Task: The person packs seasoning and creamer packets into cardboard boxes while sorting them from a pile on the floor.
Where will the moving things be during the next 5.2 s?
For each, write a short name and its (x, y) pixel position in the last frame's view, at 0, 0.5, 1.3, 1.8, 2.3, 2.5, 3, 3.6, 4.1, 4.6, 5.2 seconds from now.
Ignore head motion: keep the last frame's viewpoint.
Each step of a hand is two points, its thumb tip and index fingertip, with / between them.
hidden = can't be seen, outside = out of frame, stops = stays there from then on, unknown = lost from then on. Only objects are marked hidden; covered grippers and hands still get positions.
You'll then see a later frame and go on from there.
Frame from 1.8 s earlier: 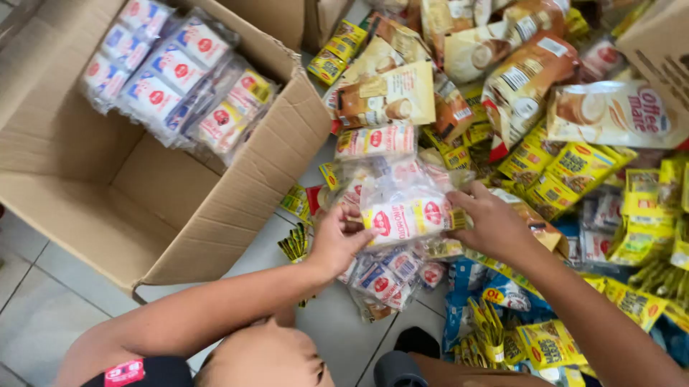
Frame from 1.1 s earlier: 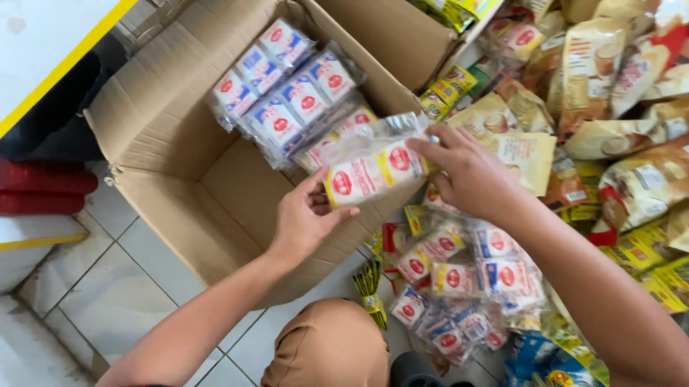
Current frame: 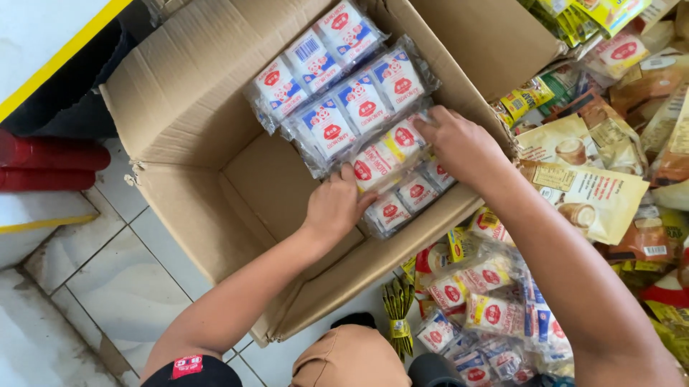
yellow-label Ajinomoto pack: (385, 155) (402, 129) stops
blue-label Ajinomoto pack: (546, 317) (546, 317) (545, 279) (569, 275) (586, 304) (595, 300) (473, 203) (375, 155) (356, 158) stops
left hand: (375, 195)/(346, 174) (492, 236)/(486, 204) (521, 293)/(511, 284) (522, 273)/(555, 257) (532, 296)/(551, 282) (529, 309)/(554, 295) (414, 261)/(431, 242) (344, 218)/(346, 204) (327, 208)/(332, 194) (322, 197)/(339, 167) (324, 188)/(335, 162)
right hand: (438, 143)/(417, 125) (527, 202)/(530, 172) (585, 314)/(593, 292) (565, 324)/(585, 301) (615, 371)/(626, 342) (635, 378)/(644, 342) (546, 255)/(533, 219) (423, 159)/(413, 157) (393, 150)/(385, 154) (377, 159)/(367, 143) (378, 149)/(370, 128)

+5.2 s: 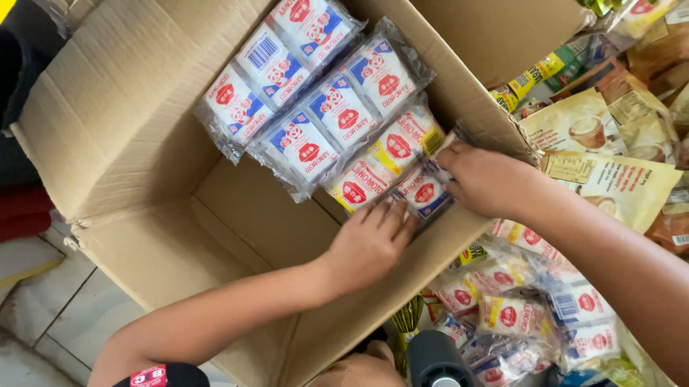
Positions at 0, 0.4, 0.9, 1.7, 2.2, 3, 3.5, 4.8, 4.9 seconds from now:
blue-label Ajinomoto pack: (424, 192) (485, 148) (485, 148) (485, 148) (485, 148) (485, 148) hidden hidden hidden
blue-label Ajinomoto pack: (579, 305) (579, 305) (547, 267) (543, 252) (539, 273) (465, 228) (397, 183) (390, 178) (394, 177)
left hand: (399, 243)/(411, 213) (559, 269)/(590, 231) (576, 290)/(578, 276) (591, 267)/(622, 253) (577, 310)/(595, 290) (446, 340)/(463, 320) (339, 256)/(345, 231) (361, 225)/(378, 196) (396, 226)/(407, 198)
right hand: (453, 190)/(442, 165) (620, 219)/(615, 204) (651, 287)/(654, 267) (616, 328)/(667, 291) (674, 366)/(664, 331) (623, 336)/(568, 278) (452, 198)/(421, 183) (430, 185)/(403, 162) (454, 207)/(432, 176)

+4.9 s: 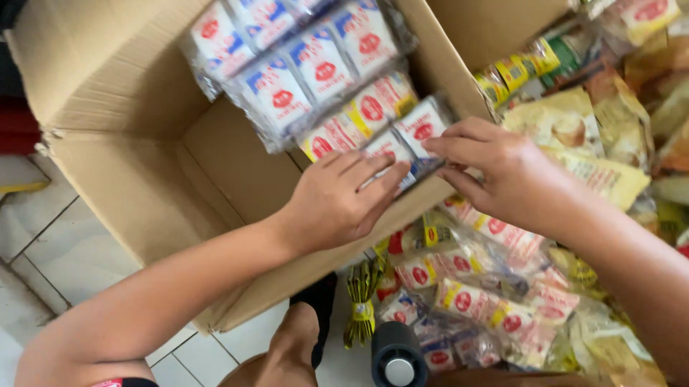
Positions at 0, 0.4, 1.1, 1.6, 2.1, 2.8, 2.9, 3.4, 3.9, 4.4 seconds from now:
blue-label Ajinomoto pack: (390, 157) (425, 141) stops
yellow-label Ajinomoto pack: (487, 312) (487, 312) (476, 278) (480, 280) (497, 272) (434, 211) (409, 192) (359, 155) (350, 142) (352, 121)
left hand: (392, 192)/(404, 164) (516, 279)/(539, 258) (453, 281)/(484, 257) (460, 285)/(482, 270) (469, 290)/(501, 259) (374, 281)/(383, 220) (349, 259)/(346, 197) (310, 204)/(299, 150) (303, 187)/(314, 150) (330, 175)/(319, 137)
right hand: (445, 176)/(426, 148) (559, 263)/(554, 235) (541, 317)/(541, 286) (543, 319)/(543, 287) (559, 323)/(566, 281) (509, 256)/(493, 197) (472, 223)/(448, 166) (390, 156)/(361, 113) (384, 141)/(350, 113) (405, 142)/(371, 107)

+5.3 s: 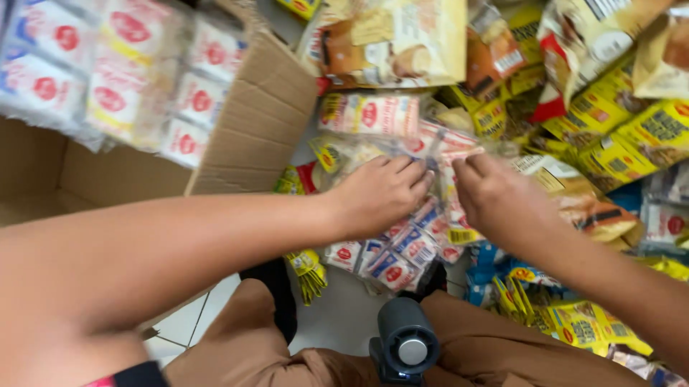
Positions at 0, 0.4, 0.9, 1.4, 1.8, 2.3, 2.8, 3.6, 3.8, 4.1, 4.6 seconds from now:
yellow-label Ajinomoto pack: (458, 193) (460, 188) (428, 197) (421, 180) (349, 152) (150, 134) (148, 118) (128, 108) (119, 84) stops
left hand: (416, 204)/(426, 177) (446, 183)/(481, 168) (417, 190)/(422, 176) (386, 187)/(395, 168) (276, 223)/(259, 173) (94, 231)/(15, 205) (118, 197)/(43, 155) (111, 190)/(23, 141) (114, 184)/outside (333, 192)/(297, 111) (421, 187)/(430, 151)
right hand: (460, 188)/(460, 170) (455, 228)/(464, 198) (472, 226)/(476, 191) (469, 213)/(466, 164) (404, 185)/(370, 124) (136, 124)/(43, 101) (133, 101)/(76, 85) (173, 132)/(92, 98) (177, 119)/(108, 83) (337, 124)/(310, 83) (449, 165)/(456, 123)

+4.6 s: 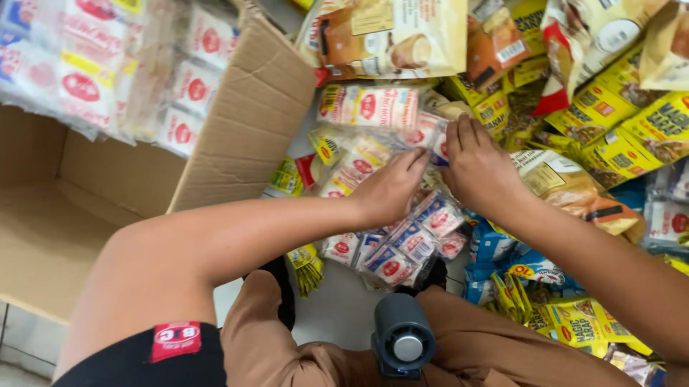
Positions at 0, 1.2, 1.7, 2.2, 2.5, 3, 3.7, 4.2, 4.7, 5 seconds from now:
blue-label Ajinomoto pack: (438, 140) (443, 158) (483, 172) (212, 129) (151, 143) (177, 144) (199, 143) (185, 97) stops
blue-label Ajinomoto pack: (413, 243) (413, 243) (413, 243) (413, 243) (413, 243) (413, 243) (413, 243) (413, 243) (413, 243) (409, 229)
left hand: (415, 187)/(425, 150) (418, 176)/(420, 161) (425, 216)/(429, 174) (182, 227)/(161, 210) (148, 233)/(136, 223) (186, 224)/(178, 218) (194, 196)/(173, 167) (221, 208)/(193, 165) (388, 273)/(397, 230) (409, 268)/(387, 213)
right hand: (444, 166)/(452, 123) (481, 200)/(484, 187) (562, 225)/(548, 186) (334, 141)/(238, 97) (223, 125)/(151, 115) (211, 119)/(171, 121) (228, 132)/(188, 125) (257, 157)/(223, 128) (435, 222)/(413, 191) (440, 225)/(418, 195)

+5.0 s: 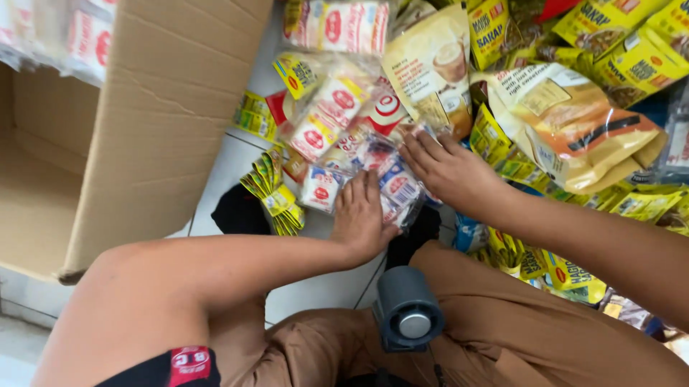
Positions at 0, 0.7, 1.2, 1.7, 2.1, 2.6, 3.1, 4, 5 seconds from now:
blue-label Ajinomoto pack: (398, 187) (399, 178) (370, 157) (13, 157) outside outside outside outside hidden
left hand: (398, 229)/(372, 170) (377, 216)/(370, 162) (324, 220)/(306, 132) (61, 257)/outside outside outside outside (190, 155)/(158, 103) (410, 193)/(424, 168)
right hand: (430, 180)/(406, 147) (445, 166)/(409, 137) (450, 166)/(387, 86) (165, 115)/outside outside outside outside (295, 84)/(201, 18) (457, 220)/(466, 191)

